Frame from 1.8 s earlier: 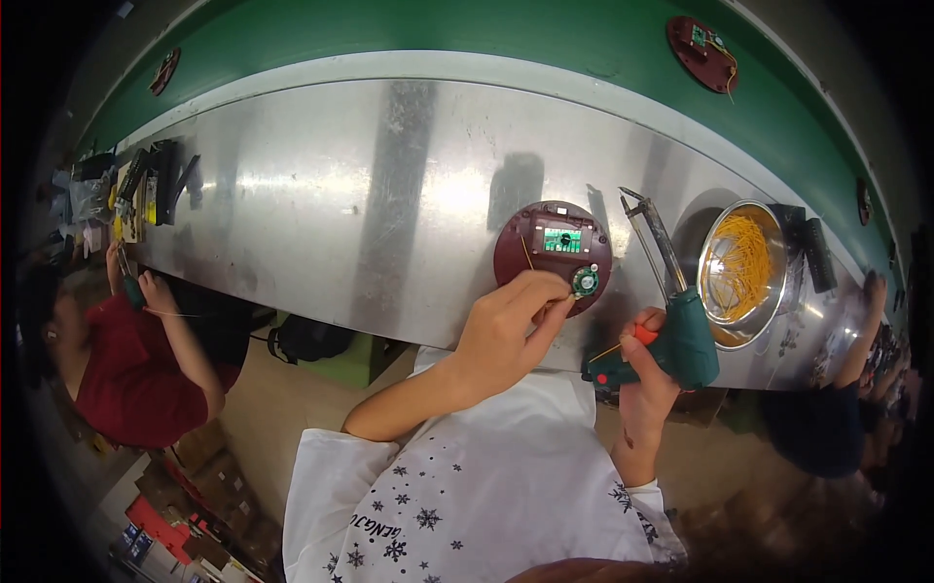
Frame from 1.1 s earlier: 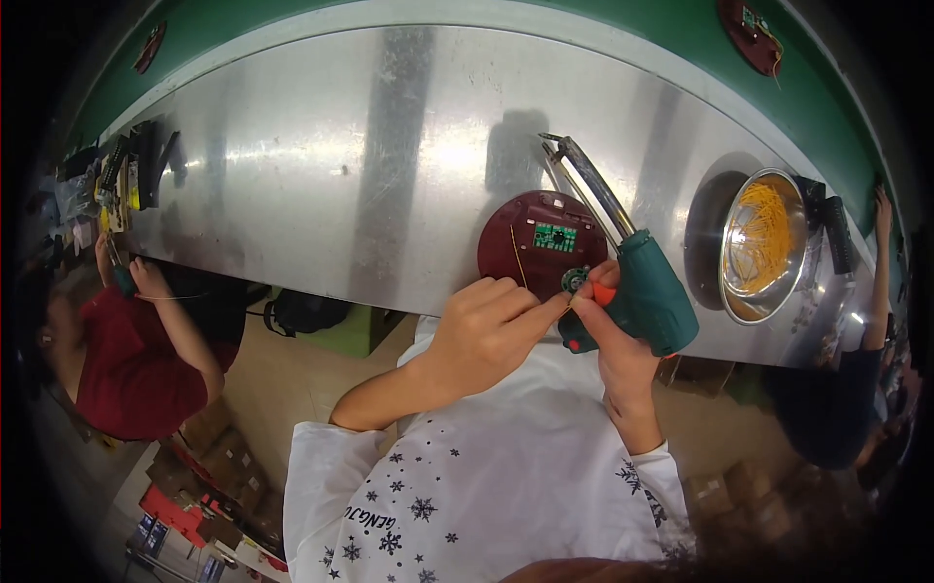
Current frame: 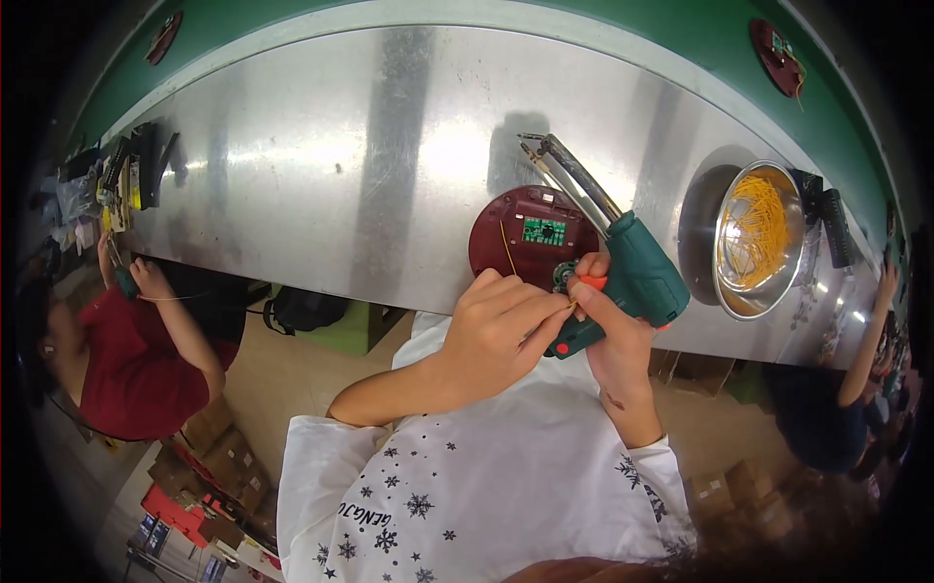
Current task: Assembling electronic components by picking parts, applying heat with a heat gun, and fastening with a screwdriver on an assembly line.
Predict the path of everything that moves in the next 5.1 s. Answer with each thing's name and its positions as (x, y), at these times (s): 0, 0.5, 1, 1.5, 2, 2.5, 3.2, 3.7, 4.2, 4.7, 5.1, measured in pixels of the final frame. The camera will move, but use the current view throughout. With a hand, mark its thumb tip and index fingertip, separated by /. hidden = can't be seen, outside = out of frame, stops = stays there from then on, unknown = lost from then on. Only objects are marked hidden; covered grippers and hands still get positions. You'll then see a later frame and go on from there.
teal soldering gun: (638, 265) (683, 290) (678, 351) (681, 352) (679, 358) (669, 367) (691, 344) (686, 347) (688, 329) (688, 330) (681, 326)
maroon disc with circuit board: (533, 246) (532, 245) (531, 244) (531, 245) (533, 244) (533, 247) (536, 241) (549, 248) (557, 211) outside outside
maroon disc with circuit board: (163, 36) (163, 36) (163, 36) (163, 36) (163, 36) (163, 36) (163, 36) (163, 36) (163, 36) outside (495, 88)
short yellow wire: (569, 306) (522, 278) (519, 282) (516, 283) (517, 283) (516, 282) (517, 281) (512, 272) (543, 226) hidden hidden
left hand: (557, 311)/(562, 305) (536, 273)/(544, 258) (537, 266)/(540, 256) (535, 263)/(538, 252) (538, 263)/(540, 255) (537, 263)/(539, 252) (534, 261)/(536, 255) (526, 259)/(526, 254) (529, 198)/(554, 139) outside (436, 74)/(463, 28)
right hand: (580, 289)/(596, 265) (636, 301)/(637, 283) (629, 360)/(638, 337) (632, 360)/(641, 339) (630, 366)/(640, 351) (632, 363)/(639, 348) (658, 352)/(653, 334) (650, 351)/(649, 334) (658, 327)/(657, 315) (660, 319)/(655, 310) (655, 321)/(644, 313)

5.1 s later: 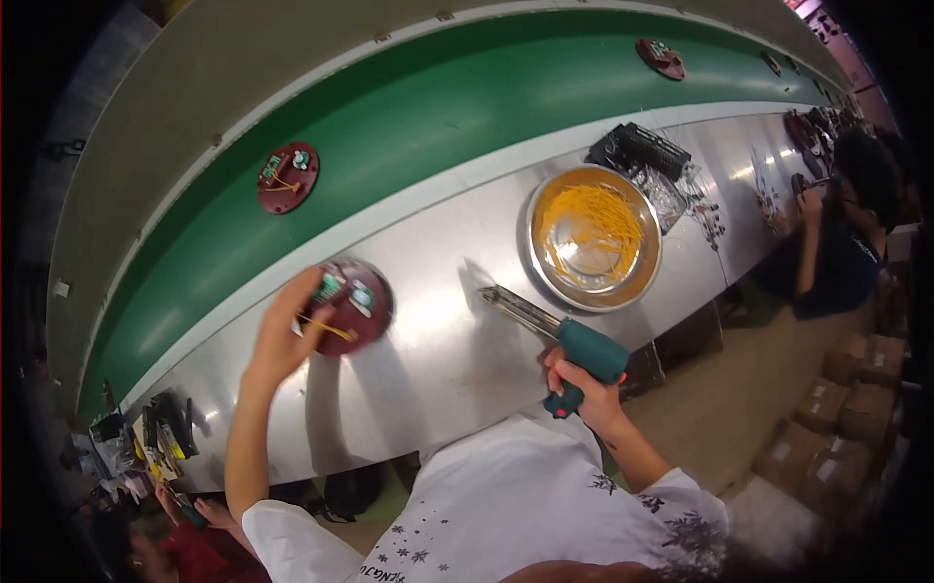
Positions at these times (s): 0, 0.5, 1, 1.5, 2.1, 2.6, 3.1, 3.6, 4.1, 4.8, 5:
teal soldering gun: (588, 348) (666, 343) (679, 336) (678, 330) (646, 330) (556, 329) (552, 323) (519, 342) (503, 352) (498, 340) (499, 339)
maroon disc with circuit board: (346, 306) (409, 341) (409, 341) (409, 341) (409, 341) (409, 341) (408, 347) (423, 375) stops
short yellow wire: hidden hidden hidden hidden (571, 335) (502, 385) (512, 384) (483, 401) (467, 407) (477, 396) (474, 392)
left hand: (319, 311)/(313, 273) (524, 300)/(531, 280) (553, 257)/(559, 246) (569, 256)/(570, 241) (560, 348)/(554, 331) (480, 395)/(462, 388) (417, 375)/(411, 376) (459, 400)/(456, 388) (475, 418)/(472, 402) (472, 408)/(468, 398) (468, 404)/(464, 393)
right hand: (561, 363)/(553, 362) (640, 355)/(630, 345) (657, 341)/(647, 336) (654, 335)/(645, 331) (611, 349)/(612, 331) (518, 375)/(523, 341) (518, 369)/(521, 333) (488, 388)/(486, 354) (473, 395)/(471, 364) (477, 383)/(474, 361) (478, 382)/(476, 359)

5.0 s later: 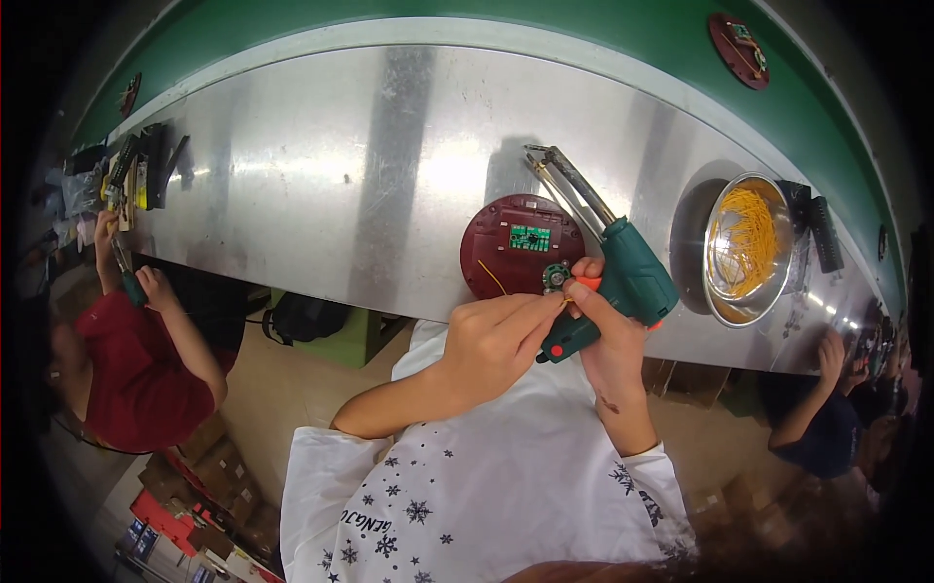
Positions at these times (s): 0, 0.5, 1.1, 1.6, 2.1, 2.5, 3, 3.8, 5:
teal soldering gun: (632, 268) (644, 278) (645, 273) (676, 333) (680, 351) (682, 355) (686, 353) (686, 356) (707, 360)
maroon disc with circuit board: (522, 254) (526, 255) (526, 250) (525, 248) (524, 245) (524, 247) (524, 245) (528, 240) outside
short yellow wire: (565, 300) (567, 303) (574, 303) (511, 286) (511, 289) (512, 289) (511, 288) (506, 285) hidden
left hand: (548, 308)/(556, 295) (554, 313)/(561, 304) (552, 310)/(563, 298) (528, 268)/(531, 263) (528, 267)/(531, 262) (529, 270)/(531, 263) (528, 267)/(531, 261) (522, 270)/(527, 264) (619, 187)/(641, 169)
right hand: (577, 293)/(591, 268) (576, 301)/(600, 271) (588, 294)/(600, 271) (627, 344)/(629, 327) (633, 361)/(637, 349) (636, 365)/(641, 350) (639, 366)/(643, 349) (652, 365)/(646, 350) (689, 359)/(678, 343)

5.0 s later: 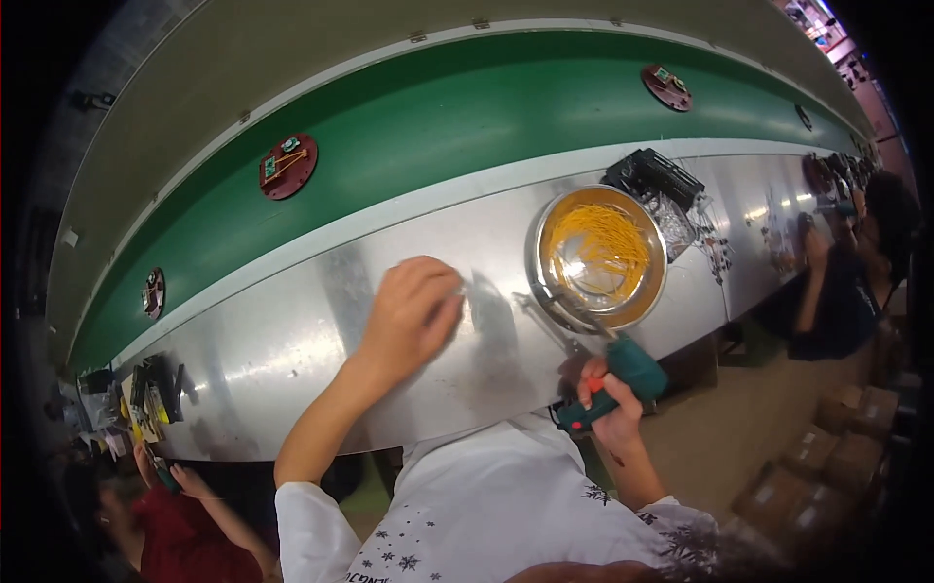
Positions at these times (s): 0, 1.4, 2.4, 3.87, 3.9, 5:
teal soldering gun: (632, 367) (600, 348) (616, 337) (542, 357) (542, 357) (522, 352)
maroon disc with circuit board: (153, 293) (153, 293) (196, 255) (431, 380) stops
short yellow wire: hidden (540, 381) hidden (488, 406) stops
left hand: (452, 297)/(456, 276) (524, 390)/(526, 379) (195, 255)/(174, 258) (479, 414)/(475, 394) (479, 414)/(475, 394) (478, 414)/(477, 404)
right hand: (611, 377)/(597, 370) (553, 378)/(565, 348) (573, 367)/(585, 336) (499, 401)/(505, 366) (499, 400)/(504, 366) (492, 392)/(495, 369)

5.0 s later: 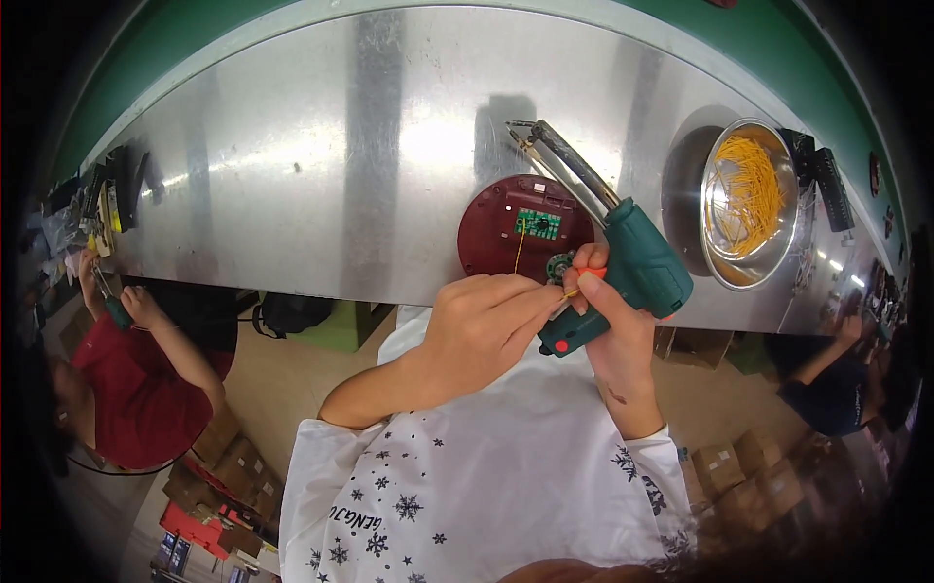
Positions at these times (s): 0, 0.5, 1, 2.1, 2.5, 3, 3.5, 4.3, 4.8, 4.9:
teal soldering gun: (642, 255) (640, 259) (686, 336) (665, 356) (688, 331) (685, 352) (682, 332) (685, 304) (683, 300) (676, 292)
maroon disc with circuit board: (525, 238) (526, 241) (528, 236) (531, 235) (533, 232) (535, 228) (540, 225) outside stops
short yellow wire: (569, 294) (568, 298) (514, 272) (513, 271) (513, 276) (514, 280) (511, 261) hidden hidden hidden
left hand: (547, 302)/(555, 292) (545, 304)/(555, 291) (531, 254)/(532, 251) (529, 254)/(529, 249) (527, 259)/(529, 254) (523, 270)/(527, 262) (522, 254)/(523, 246) (494, 10)/outside (511, 270)/(517, 251) (506, 262)/(512, 246)
right hand: (581, 284)/(596, 256) (582, 282)/(595, 259) (632, 341)/(642, 322) (626, 351)/(633, 341) (653, 347)/(644, 312) (647, 352)/(647, 340) (644, 333)/(641, 322) (659, 296)/(645, 285) (657, 295)/(643, 287) (650, 287)/(635, 276)

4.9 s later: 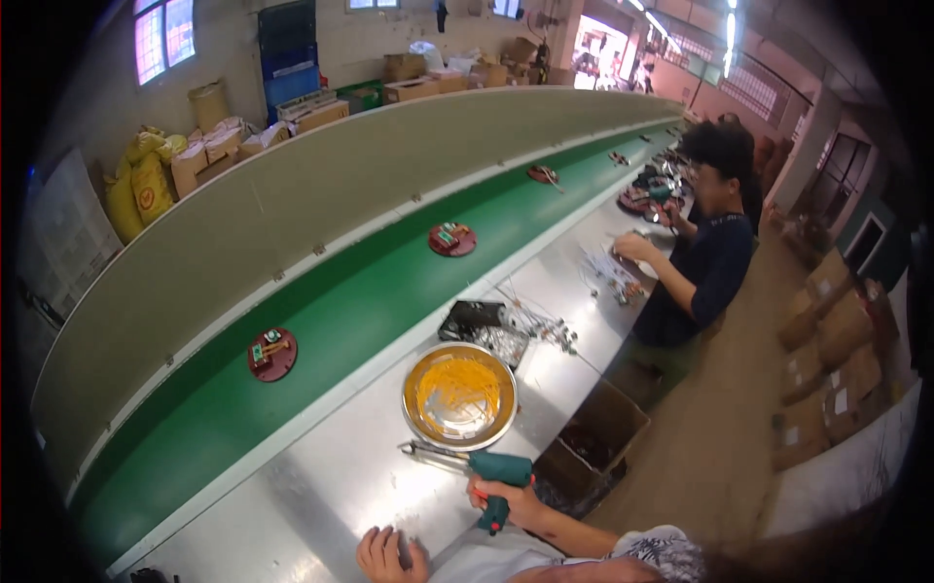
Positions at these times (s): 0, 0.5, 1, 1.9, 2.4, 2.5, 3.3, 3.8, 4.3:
left hand: (409, 546)/(400, 537) (420, 543)/(417, 541) (408, 550)/(408, 546) (408, 554)/(404, 543) (405, 548)/(404, 542) (411, 550)/(410, 542) (381, 530)/(379, 524) (384, 541)/(384, 537) (391, 553)/(391, 549)
right hand: (480, 485)/(471, 489) (504, 527)/(502, 534) (472, 477)/(467, 482) (474, 490)/(469, 491) stops

